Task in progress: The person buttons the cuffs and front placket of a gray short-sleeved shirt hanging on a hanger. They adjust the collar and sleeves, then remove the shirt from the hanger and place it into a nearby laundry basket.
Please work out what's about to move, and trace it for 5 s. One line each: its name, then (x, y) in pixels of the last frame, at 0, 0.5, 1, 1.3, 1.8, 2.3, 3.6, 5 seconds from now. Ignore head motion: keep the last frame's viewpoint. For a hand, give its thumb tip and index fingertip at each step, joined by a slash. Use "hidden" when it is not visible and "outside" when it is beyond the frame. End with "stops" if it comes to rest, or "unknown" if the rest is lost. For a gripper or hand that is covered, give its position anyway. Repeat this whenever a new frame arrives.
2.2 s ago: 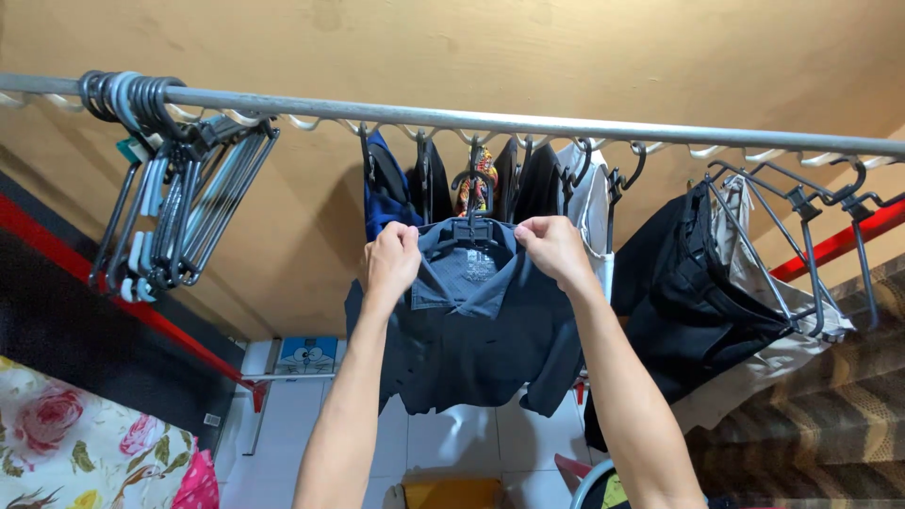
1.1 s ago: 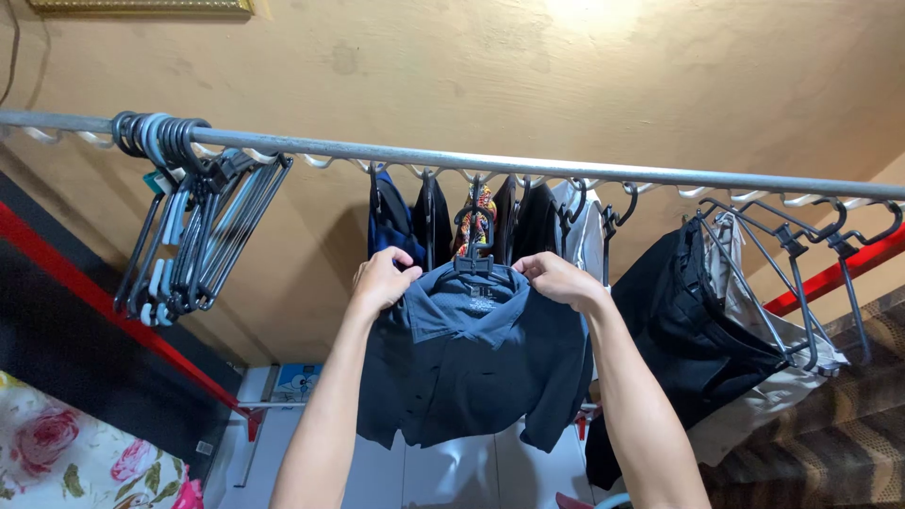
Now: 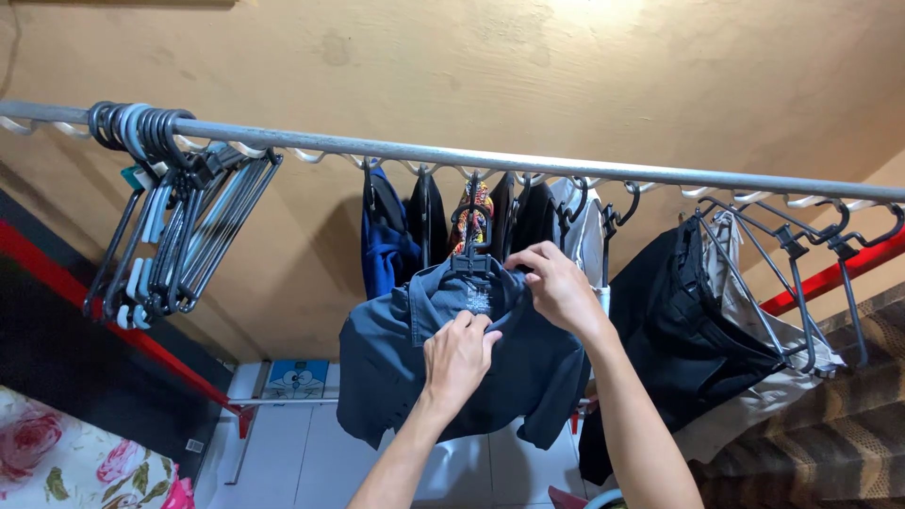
left hand: (497, 334)/(487, 329) (493, 341)/(479, 336) (508, 330)/(487, 315) (511, 320)/(501, 317) (432, 274)/(420, 269) (426, 255)/(429, 250) (421, 297)/(425, 299) (343, 338)/(349, 319)
right hand: (529, 272)/(507, 267) (511, 272)/(510, 277) (514, 276)/(509, 282) (519, 279)/(505, 273) (514, 271)/(507, 276) (504, 288)/(500, 286) (511, 286)/(508, 292) (514, 285)/(509, 275)

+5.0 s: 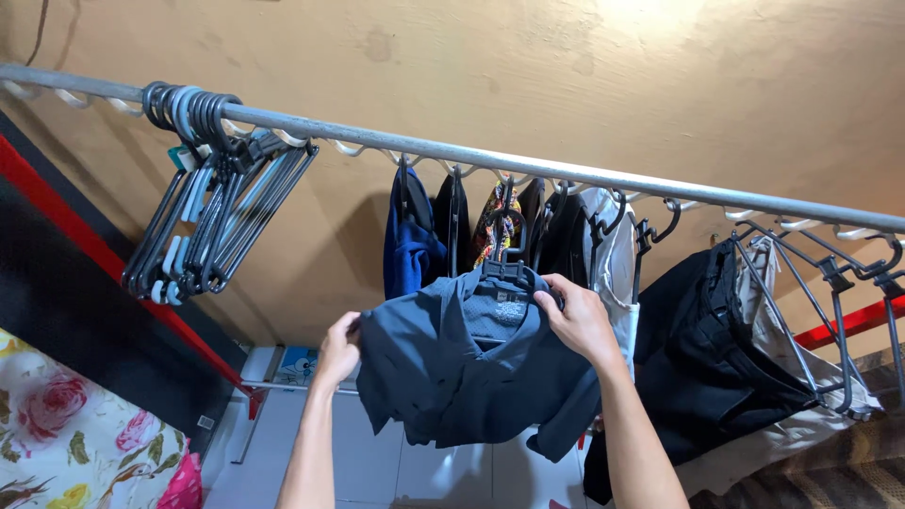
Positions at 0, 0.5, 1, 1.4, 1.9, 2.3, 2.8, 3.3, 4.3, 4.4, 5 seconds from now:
gray collared shirt: (484, 365) (459, 372) (465, 377) (472, 372) (473, 368) (475, 371) (477, 367) (483, 365) (483, 372) (478, 367) (472, 369)
left hand: (360, 329)/(367, 310) (300, 388)/(299, 379) (340, 408)/(338, 404) (355, 390)/(346, 385) (443, 313)/(438, 318) (438, 316)/(437, 330) (364, 297)/(384, 304) (371, 368)/(395, 353) (366, 327)/(374, 324) (356, 314)/(360, 313) (348, 323)/(355, 327)
right hand: (538, 293)/(533, 283) (543, 293)/(538, 285) (546, 298)/(541, 285) (516, 289)/(513, 279) (474, 279)/(472, 284) (478, 275)/(477, 279) (508, 277)/(515, 257) (508, 279)/(512, 259) stops

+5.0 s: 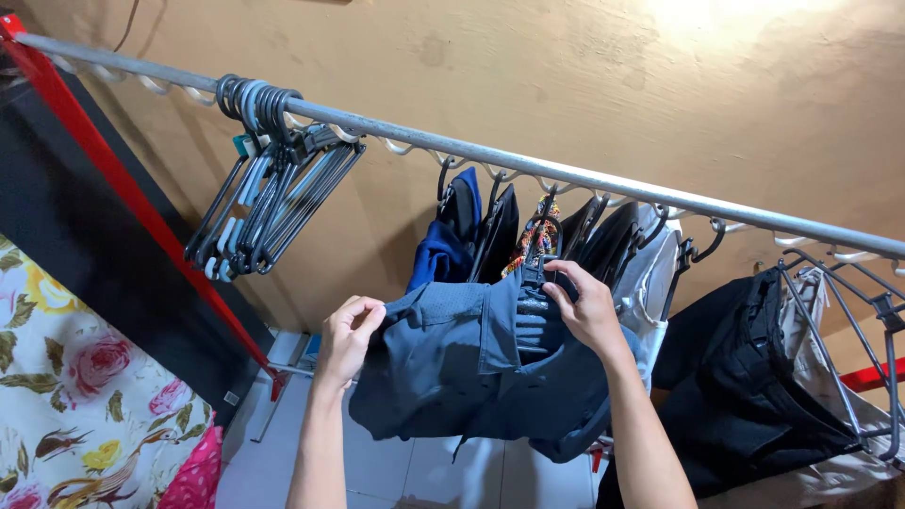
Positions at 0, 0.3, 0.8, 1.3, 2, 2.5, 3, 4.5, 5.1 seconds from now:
left hand: (382, 309)/(388, 315) (389, 317)/(391, 321) (390, 319)/(394, 328) (379, 315)/(386, 328) (387, 365)/(399, 352) (380, 364)/(389, 363) (426, 372)/(427, 365) (394, 394)/(368, 373) (384, 376)/(382, 378)
right hand: (544, 283)/(542, 265) (546, 285)/(545, 265) (421, 363)/(439, 344) (433, 347)/(427, 345) (452, 355)/(449, 360) (459, 361)/(456, 366) (459, 362)/(457, 366) (387, 361)/(409, 375) (390, 356)/(397, 362)

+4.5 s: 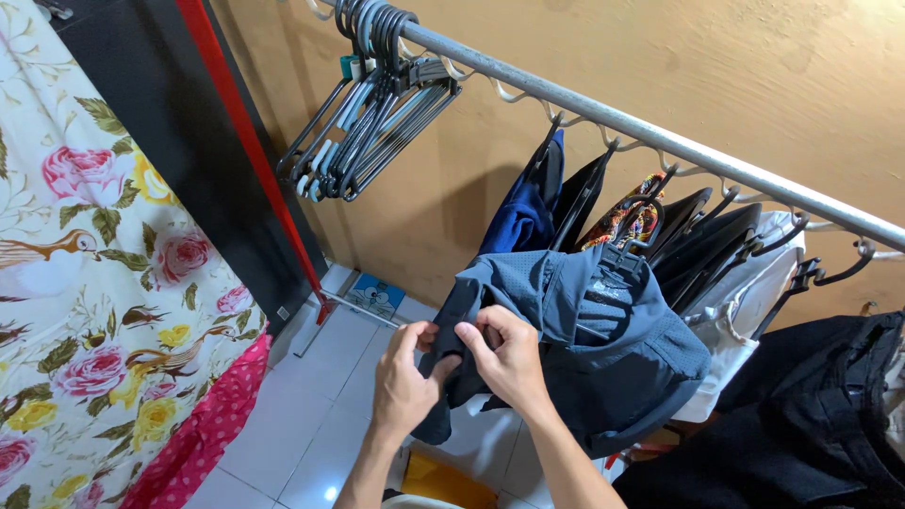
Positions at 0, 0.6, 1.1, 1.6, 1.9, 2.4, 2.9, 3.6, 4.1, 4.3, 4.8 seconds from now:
left hand: (457, 358)/(435, 331) (451, 338)/(447, 339) (411, 320)/(420, 324) (418, 320)/(430, 321) (414, 325)/(426, 322) (462, 353)/(454, 342) (431, 324)/(435, 333) (444, 312)/(450, 327) (445, 309)/(452, 323) stops
right hand: (461, 324)/(481, 343) (463, 320)/(469, 327) (464, 338)/(465, 325) (465, 343)/(466, 335) (475, 348)/(477, 351) (492, 359)/(492, 364) (511, 352)/(508, 356) (523, 344)/(519, 335) (488, 358)/(486, 350) (478, 369)/(477, 350) (481, 361)/(484, 348)

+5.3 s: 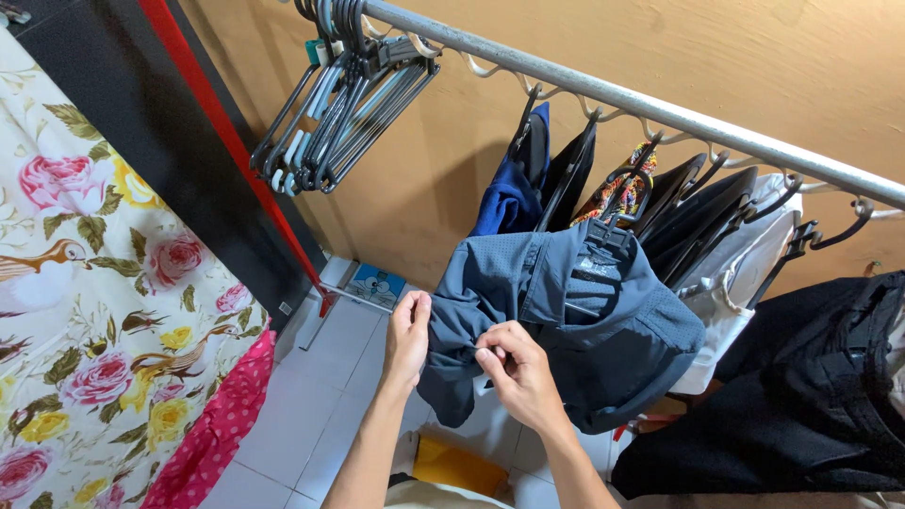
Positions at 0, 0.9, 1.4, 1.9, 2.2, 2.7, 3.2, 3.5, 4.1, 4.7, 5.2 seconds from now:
left hand: (424, 295)/(434, 309) (457, 334)/(459, 335) (446, 322)/(446, 333) (448, 320)/(452, 329) (448, 316)/(455, 325) (434, 306)/(440, 310) (470, 358)/(469, 342) (460, 342)/(462, 341) (432, 359)/(448, 360) (424, 365)/(429, 355) (418, 349)/(421, 350)
right hand: (479, 350)/(476, 355) (502, 337)/(500, 341) (505, 330)/(501, 336) (467, 351)/(480, 340) (479, 347)/(481, 344) (495, 349)/(492, 347) (497, 350)/(496, 345) (496, 352)/(495, 347) (483, 351)/(486, 340) (478, 341)/(471, 327) (473, 346)/(471, 347)

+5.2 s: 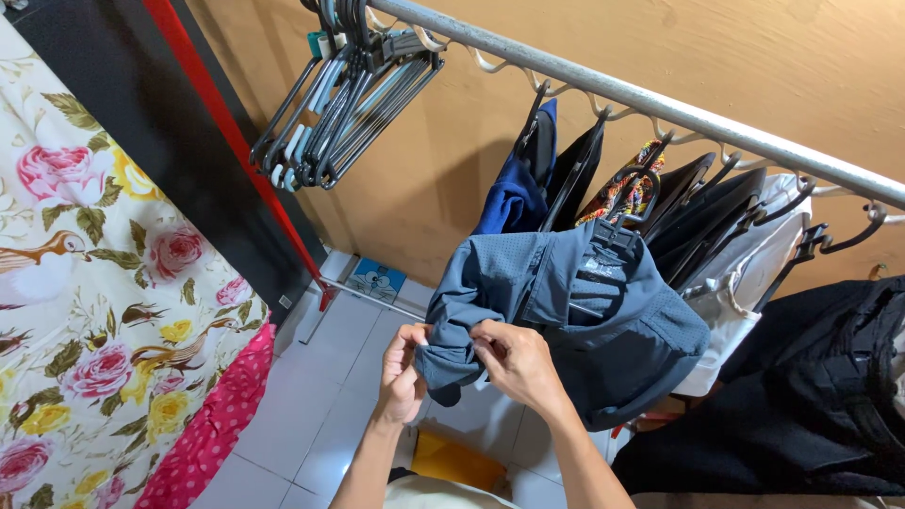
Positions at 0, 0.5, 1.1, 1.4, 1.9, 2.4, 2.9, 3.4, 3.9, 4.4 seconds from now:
left hand: (422, 347)/(425, 349) (421, 349)/(430, 345) (483, 363)/(467, 348) (453, 346)/(458, 340) (447, 337)/(455, 340) (435, 326)/(453, 320) (444, 328)/(457, 334) (446, 329)/(457, 330) (453, 330)/(458, 331) (454, 331)/(465, 317)
right hand: (478, 345)/(476, 346) (506, 337)/(503, 340) (506, 345)/(500, 345) (508, 347)/(501, 344) (506, 346)/(502, 346) (497, 337)/(495, 344) (504, 356)/(496, 351) (476, 364)/(475, 343) (497, 346)/(491, 352) (509, 339)/(506, 349)

